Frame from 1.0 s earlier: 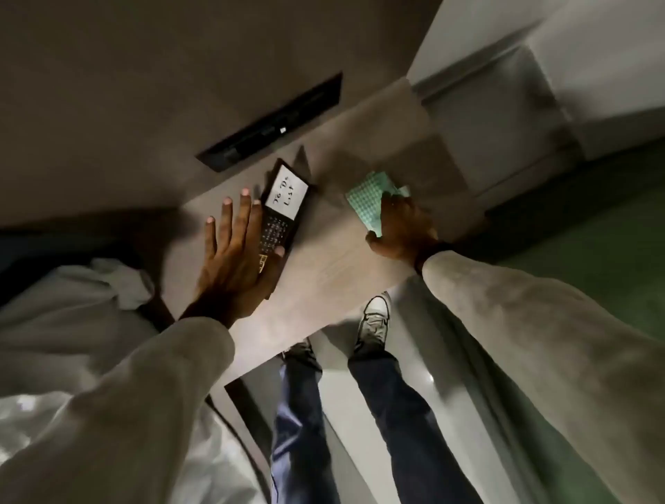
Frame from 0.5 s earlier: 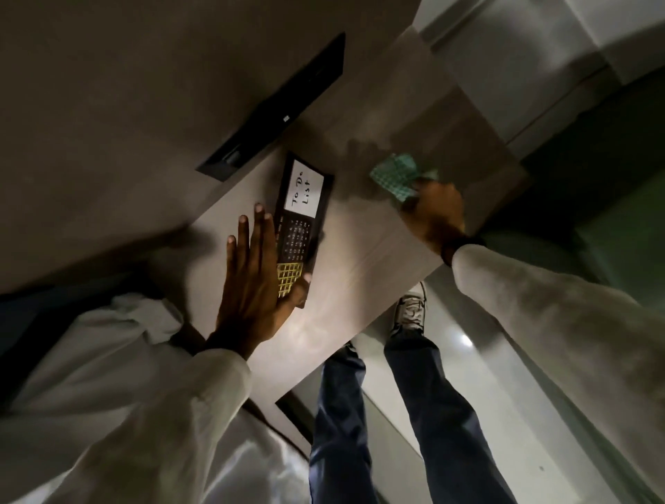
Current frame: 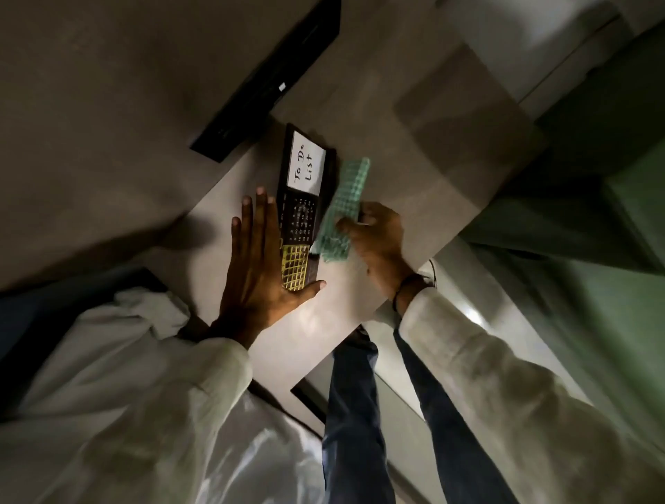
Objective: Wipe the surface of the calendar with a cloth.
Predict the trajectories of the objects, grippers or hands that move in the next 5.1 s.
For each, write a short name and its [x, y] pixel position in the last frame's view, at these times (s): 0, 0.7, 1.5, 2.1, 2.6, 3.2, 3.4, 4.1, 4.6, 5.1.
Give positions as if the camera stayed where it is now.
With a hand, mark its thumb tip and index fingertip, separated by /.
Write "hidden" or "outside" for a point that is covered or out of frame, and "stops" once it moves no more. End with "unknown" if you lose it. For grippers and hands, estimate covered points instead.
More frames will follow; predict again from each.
green checkered cloth: [343, 210] [322, 213] [309, 197] [310, 197] [319, 198] [316, 203] [304, 198] [314, 199] [306, 188] [318, 197]
left hand: [323, 281]/[265, 204] [324, 284]/[265, 205] [324, 277]/[263, 203] [324, 274]/[263, 205] [322, 272]/[261, 202] stops
right hand: [340, 222]/[343, 212] [305, 226]/[317, 216] [305, 212]/[306, 207] [304, 207]/[306, 213] [312, 202]/[320, 217] [312, 211]/[315, 219] [298, 209]/[307, 221] [309, 209]/[321, 221] [308, 204]/[302, 211] [317, 206]/[316, 214]

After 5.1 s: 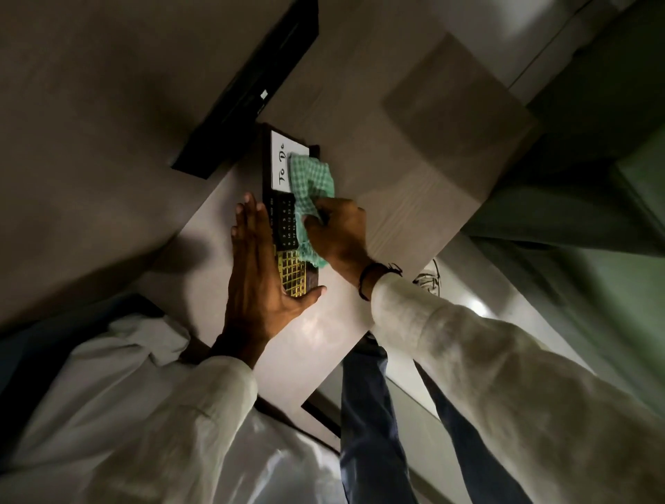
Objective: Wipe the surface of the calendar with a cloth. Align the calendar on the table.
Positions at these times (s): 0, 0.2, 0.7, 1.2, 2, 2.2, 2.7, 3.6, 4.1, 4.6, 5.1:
black desk calendar with white to-do panel: [289, 214] [289, 214] [289, 214] [289, 214] [276, 253] [286, 225] [295, 238] [294, 246] stops
green checkered cloth: [312, 206] [296, 206] [309, 201] [301, 204] [395, 143] stops
left hand: [324, 278]/[255, 215] [324, 281]/[253, 216] [322, 275]/[253, 213] [322, 273]/[250, 207] [310, 324]/[220, 277] [298, 313]/[235, 275] [238, 299]/[214, 269] [232, 306]/[231, 302] [229, 303]/[227, 305] [230, 304]/[228, 307] [234, 308]/[229, 309]
right hand: [311, 214]/[311, 223] [298, 217]/[302, 231] [308, 214]/[306, 226] [305, 216]/[301, 211] [313, 211]/[293, 159] [308, 181]/[275, 123] [352, 187]/[343, 165] [341, 187]/[329, 155] stops

